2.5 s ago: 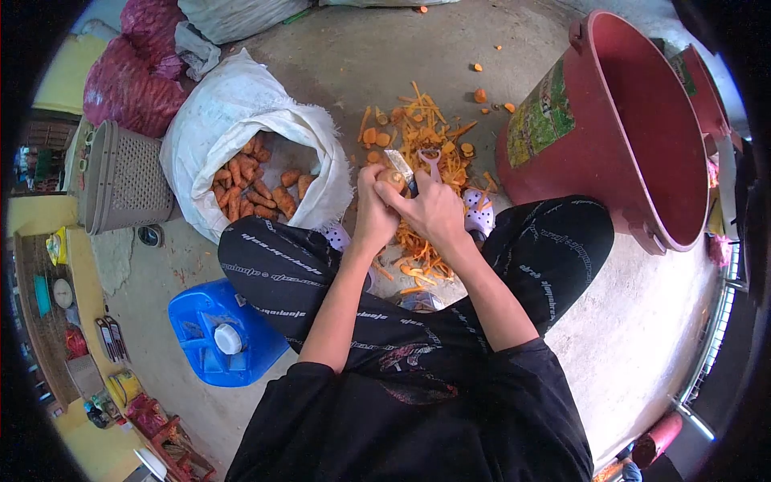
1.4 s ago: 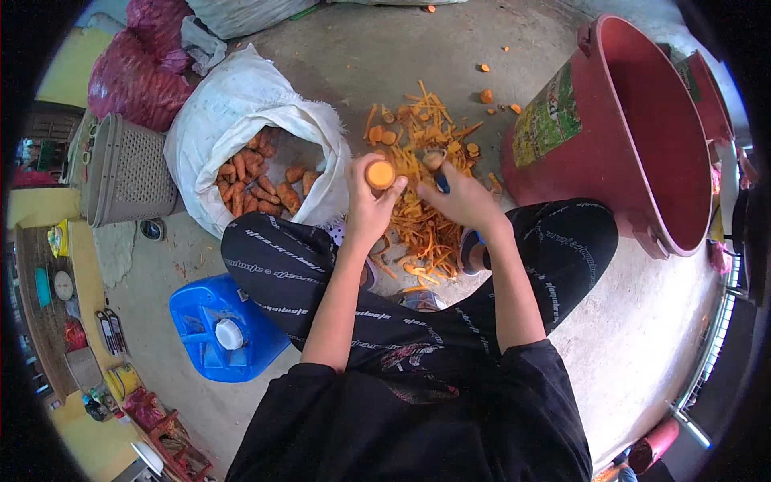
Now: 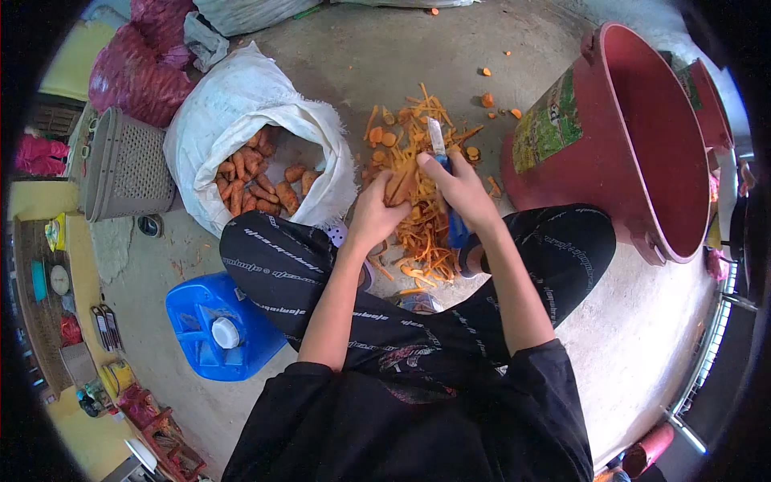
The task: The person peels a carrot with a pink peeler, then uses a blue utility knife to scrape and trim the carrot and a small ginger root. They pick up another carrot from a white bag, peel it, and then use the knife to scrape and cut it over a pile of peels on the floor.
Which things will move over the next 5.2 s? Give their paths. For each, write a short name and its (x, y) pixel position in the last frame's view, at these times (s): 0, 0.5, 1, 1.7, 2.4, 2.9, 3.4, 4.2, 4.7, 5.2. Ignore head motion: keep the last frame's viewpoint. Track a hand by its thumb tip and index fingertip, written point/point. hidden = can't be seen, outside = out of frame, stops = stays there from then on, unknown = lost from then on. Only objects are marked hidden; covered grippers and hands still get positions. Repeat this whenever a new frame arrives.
carrot: (400, 183) (402, 192) (404, 194) (407, 192) (405, 197) (407, 178) (409, 178) (411, 174) (417, 179) (408, 173)
blue utility knife: (445, 171) (435, 180) (432, 182) (448, 173) (442, 192) (448, 192) (448, 194) (444, 194) (448, 195) (446, 185)
left hand: (407, 202)/(397, 180) (410, 205)/(407, 180) (414, 212)/(410, 185) (419, 211)/(407, 188) (383, 175)/(404, 179) (395, 183)/(390, 173) (378, 173)/(391, 173) (396, 178)/(391, 174) (416, 199)/(400, 172) (400, 182)/(389, 158)
right hand: (426, 152)/(434, 172) (409, 186)/(441, 198) (410, 187)/(440, 200) (450, 155)/(448, 172) (429, 163)/(425, 175) (446, 155)/(437, 165) (445, 156)/(438, 169) (428, 177)/(431, 173) (435, 177)/(436, 173) (426, 188)/(428, 159)

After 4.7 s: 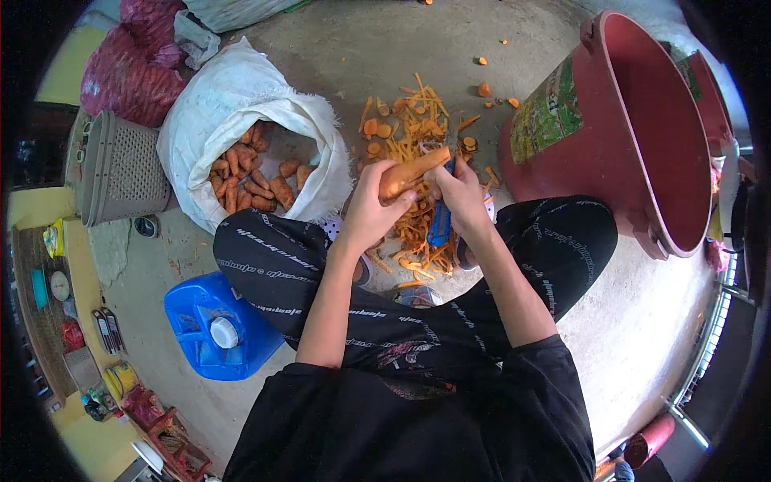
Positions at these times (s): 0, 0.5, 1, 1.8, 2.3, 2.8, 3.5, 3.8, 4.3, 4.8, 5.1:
carrot: (412, 172) (402, 166) (401, 163) (399, 168) (386, 166) (394, 168) (397, 174) (382, 177) (377, 215) stops
blue utility knife: (445, 188) (442, 179) (444, 177) (433, 188) (445, 171) (395, 190) (399, 192) (435, 154) (391, 197) stops
left hand: (411, 193)/(394, 166) (394, 176)/(383, 152) (396, 174)/(389, 160) (363, 159)/(380, 176) (350, 166)/(371, 176) (359, 164)/(368, 181) (366, 165)/(372, 181) (349, 151)/(364, 168) (359, 163)/(384, 172) (367, 174)/(384, 180) (369, 178)/(381, 184)
right hand: (430, 169)/(432, 166) (421, 182)/(423, 151) (421, 171)/(426, 161) (411, 173)/(422, 174) (440, 162)/(443, 156) (395, 202)/(407, 203) (397, 201)/(411, 204) (430, 163)/(438, 163) (387, 266)/(407, 192) (387, 268)/(418, 200) (384, 269)/(419, 210)

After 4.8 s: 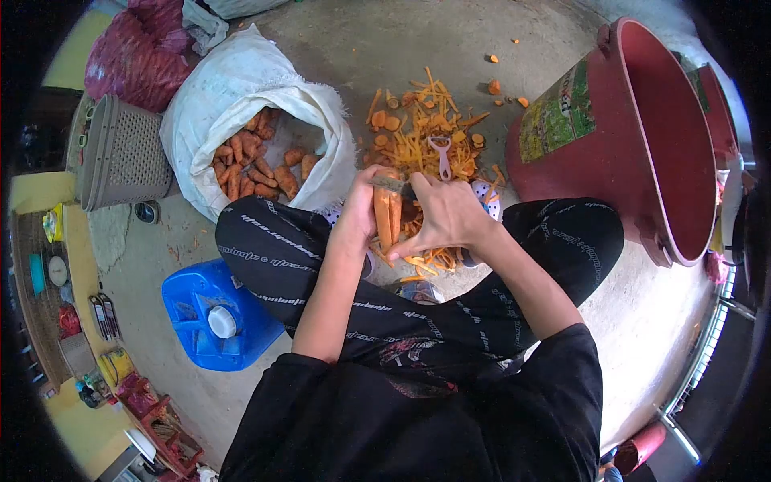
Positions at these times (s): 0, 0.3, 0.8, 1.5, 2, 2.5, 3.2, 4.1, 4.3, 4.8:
carrot: (388, 210) (386, 212) (388, 206) (387, 214) (388, 223) (386, 212) (395, 214) (416, 196) (409, 188) (409, 192)
blue utility knife: (404, 188) (402, 193) (403, 195) (399, 194) (400, 199) (402, 204) (411, 205) (457, 180) (447, 181) (418, 186)
left hand: (377, 165)/(394, 172) (379, 169)/(390, 176) (382, 157)/(398, 166) (384, 153)/(393, 163) (394, 157)/(403, 171) (379, 152)/(391, 166) (387, 147)/(406, 176) (415, 180)/(394, 175) (410, 191)/(388, 182) (406, 188)/(388, 181)
right hand: (395, 261)/(429, 193) (392, 262)/(430, 204) (392, 258)/(421, 195) (409, 201)/(417, 212) (407, 209)/(420, 216) (384, 269)/(414, 196) (410, 269)/(424, 202) (440, 203)/(438, 194) (429, 197)/(431, 194) (428, 201)/(426, 194)

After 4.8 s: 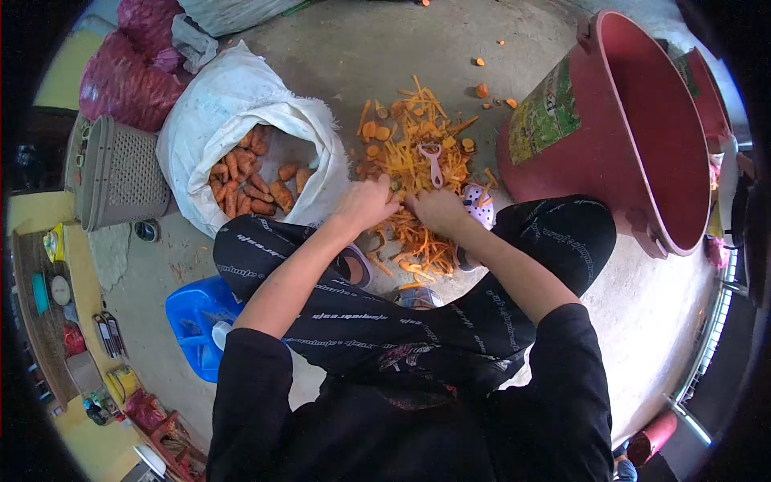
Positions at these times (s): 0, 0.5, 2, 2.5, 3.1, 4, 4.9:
carrot: (400, 201) (398, 186) (391, 158) (398, 163) (387, 146) (386, 135) (411, 199)
blue utility knife: (408, 195) hidden (439, 154) (443, 164) (432, 212) (427, 218) (427, 218)
left hand: (397, 198)/(378, 192) (401, 179)/(382, 181) (367, 140)/(375, 162) (384, 150)/(397, 168) (373, 144)/(396, 152) (371, 127)/(393, 131) (395, 162)/(408, 165)
right hand: (420, 209)/(417, 202) (428, 200)/(431, 197) (428, 143)/(425, 152) (423, 133)/(428, 150) (427, 177)/(440, 179) (430, 157)/(438, 150) (453, 115)/(438, 131)

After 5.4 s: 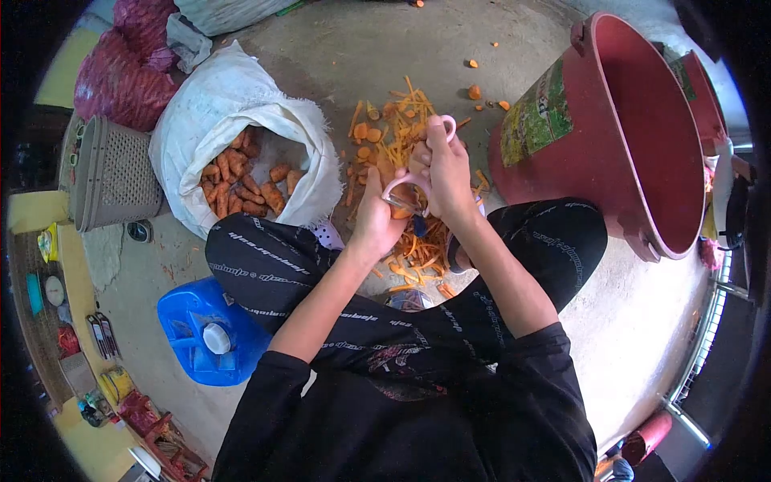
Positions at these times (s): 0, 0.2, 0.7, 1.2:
pink peeler: (419, 171) (429, 154) (414, 165) (412, 87)
left hand: (376, 168)/(402, 165) (385, 181)/(415, 181) (380, 174)/(412, 177) (372, 174)/(396, 181)
right hand: (435, 117)/(429, 138) (438, 105)/(433, 125) (421, 111)/(416, 130) (407, 92)/(419, 94)

